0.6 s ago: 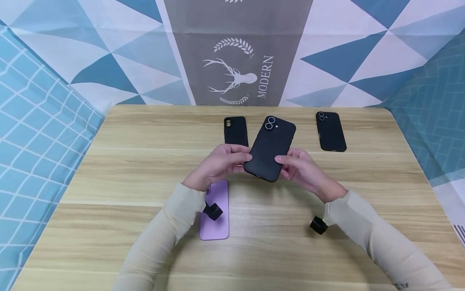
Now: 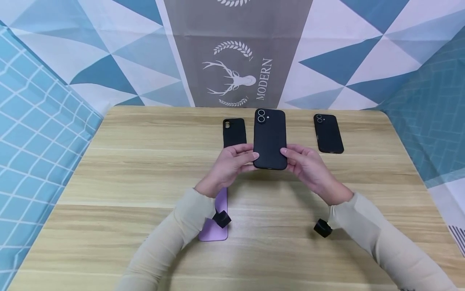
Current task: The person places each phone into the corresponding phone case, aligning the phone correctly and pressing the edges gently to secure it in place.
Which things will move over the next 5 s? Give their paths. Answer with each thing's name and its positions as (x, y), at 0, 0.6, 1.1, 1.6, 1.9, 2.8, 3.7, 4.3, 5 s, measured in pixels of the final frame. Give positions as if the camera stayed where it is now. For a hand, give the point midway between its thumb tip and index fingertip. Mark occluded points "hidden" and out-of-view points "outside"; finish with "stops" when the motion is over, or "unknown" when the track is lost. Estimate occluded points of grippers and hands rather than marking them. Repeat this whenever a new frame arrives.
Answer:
phone in black case with silver lens rings: (270, 139) (275, 141) (290, 139) (300, 135) (303, 134) (301, 135) stops
left hand: (253, 152) (258, 153) (238, 137) (226, 130) (223, 129) (228, 132) (227, 133) (219, 132) (218, 133)
right hand: (278, 149) (284, 149) (297, 145) (308, 140) (310, 138) (310, 137) (296, 152) (296, 153) (256, 159)

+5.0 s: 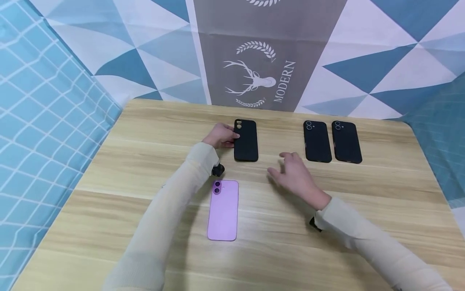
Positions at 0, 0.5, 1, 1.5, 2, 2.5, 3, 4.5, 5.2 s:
black phone case: (246, 140) (246, 141) (245, 141) (245, 140) (245, 140) (246, 140) (245, 139) (246, 138) (255, 160)
purple phone: (224, 210) (224, 210) (224, 210) (223, 210) (223, 211) (222, 216) (228, 216) (261, 189) (267, 185)
left hand: (234, 133) (234, 134) (234, 133) (234, 133) (234, 132) (234, 132) (233, 132) (231, 128) (241, 149)
right hand: (272, 162) (232, 188) (226, 196) (226, 194) (226, 194) (224, 200) (224, 202) (260, 176) (268, 162)

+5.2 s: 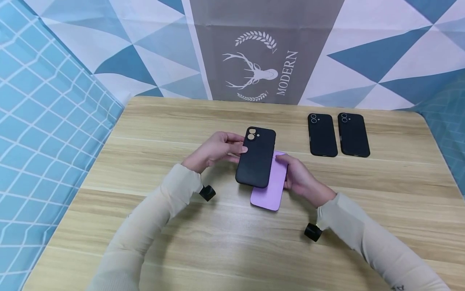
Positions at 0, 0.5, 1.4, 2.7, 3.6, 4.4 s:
black phone case: (256, 157) (261, 171) (267, 175) (269, 176) stops
left hand: (242, 146) (248, 158) (255, 163) (258, 166) (259, 169) (259, 165)
right hand: (270, 158) (277, 150) (277, 148) (276, 148) (274, 150) (267, 158)

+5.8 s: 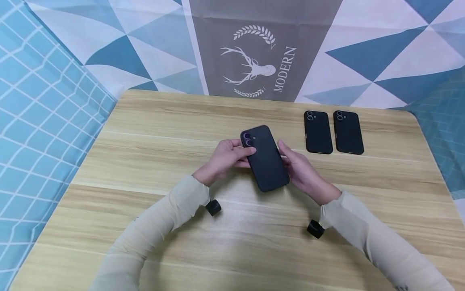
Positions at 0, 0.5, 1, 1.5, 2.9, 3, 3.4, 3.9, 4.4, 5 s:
black phone case: (265, 158) (257, 136) (254, 130) (257, 129) (257, 131) (257, 130) (252, 132) (253, 138) (265, 156) (266, 158)
purple phone: (265, 158) (257, 136) (254, 130) (257, 129) (257, 131) (257, 130) (252, 132) (253, 138) (265, 156) (266, 158)
left hand: (251, 151) (241, 133) (239, 130) (241, 130) (236, 130) (242, 134) (243, 136) (239, 140) (249, 154) (255, 154)
right hand: (273, 146) (269, 156) (268, 155) (277, 147) (278, 139) (278, 140) (270, 143) (275, 134) (266, 138) (274, 140)

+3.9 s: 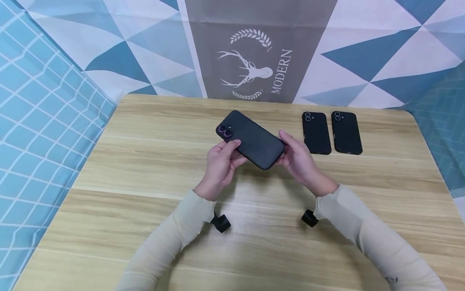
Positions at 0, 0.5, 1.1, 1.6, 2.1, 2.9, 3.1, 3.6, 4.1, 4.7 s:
black phone case: (251, 140) (263, 157) (263, 160) (264, 149) (264, 152) (264, 130) stops
purple phone: (251, 140) (263, 157) (263, 160) (264, 149) (264, 152) (264, 130) stops
left hand: (237, 142) (247, 155) (253, 155) (255, 158) (250, 157) (245, 141) stops
right hand: (272, 135) (263, 139) (271, 141) (281, 135) (285, 137) (291, 132) (291, 139) stops

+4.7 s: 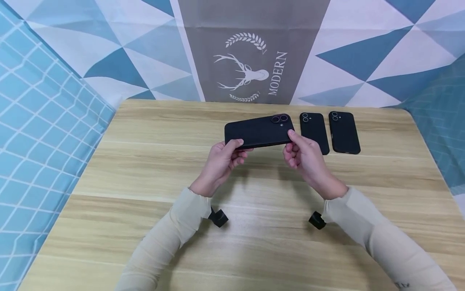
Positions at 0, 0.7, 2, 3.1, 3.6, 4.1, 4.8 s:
black phone case: (259, 132) (267, 132) (273, 134) (268, 134) (267, 144) (268, 138) (269, 137)
purple phone: (259, 132) (267, 132) (273, 134) (268, 134) (267, 144) (268, 138) (269, 137)
left hand: (240, 143) (247, 145) (250, 152) (256, 158) (250, 151) (253, 148) (255, 147)
right hand: (287, 141) (262, 148) (259, 151) (275, 134) (275, 137) (279, 137) (279, 139)

